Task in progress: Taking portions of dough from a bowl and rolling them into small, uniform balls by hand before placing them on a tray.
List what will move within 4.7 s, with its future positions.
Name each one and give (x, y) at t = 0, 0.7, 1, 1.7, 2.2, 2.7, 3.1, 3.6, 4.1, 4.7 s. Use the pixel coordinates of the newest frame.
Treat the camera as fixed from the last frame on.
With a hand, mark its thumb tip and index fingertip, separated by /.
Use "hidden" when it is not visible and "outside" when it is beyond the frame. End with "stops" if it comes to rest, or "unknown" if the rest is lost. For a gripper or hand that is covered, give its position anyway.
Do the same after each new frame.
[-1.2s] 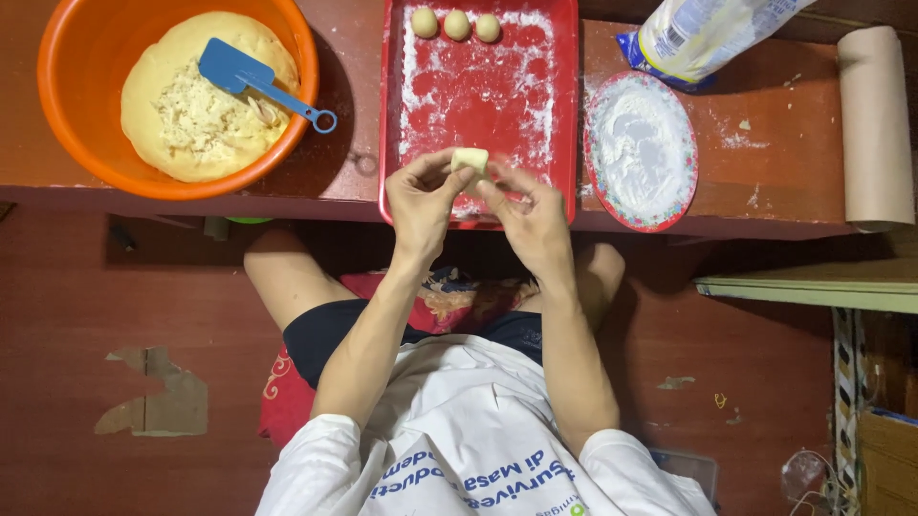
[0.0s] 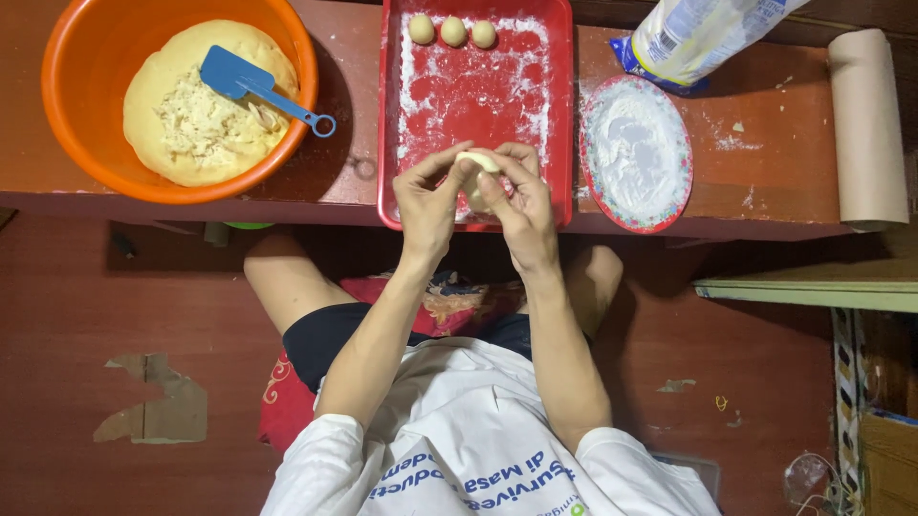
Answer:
small piece of pale yellow dough: (476, 171) (470, 183) (473, 179) (469, 169) (478, 162) (464, 157) (470, 172) (476, 179) (489, 175) (475, 176)
left hand: (478, 162)/(472, 142) (471, 162)/(469, 151) (479, 167)/(465, 145) (456, 151)/(442, 135) (452, 158)/(436, 136) (463, 166)/(451, 145) (456, 166)/(462, 156) (475, 188)/(465, 162) (475, 203)/(477, 167) (482, 193)/(469, 163)
right hand: (477, 176)/(472, 149) (476, 171)/(485, 145) (492, 159)/(482, 140) (477, 191)/(487, 158) (501, 169)/(508, 145) (472, 187)/(471, 154) (484, 190)/(473, 175) (485, 191)/(488, 177) (492, 174)/(506, 160) (488, 208)/(496, 174)

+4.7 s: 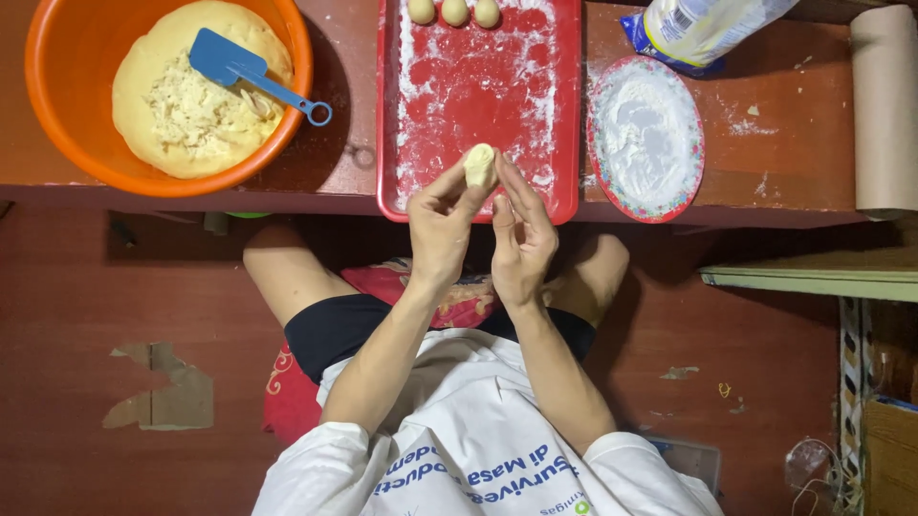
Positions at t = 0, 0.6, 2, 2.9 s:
small piece of pale yellow dough: (480, 166) (530, 176) (508, 171) (500, 191)
left hand: (488, 184)/(475, 152) (483, 191)/(477, 141) (469, 169)/(482, 142) (482, 159)/(475, 123)
right hand: (494, 200)/(504, 165) (509, 175)/(517, 160) (515, 152)/(509, 120) (511, 163)/(538, 107)

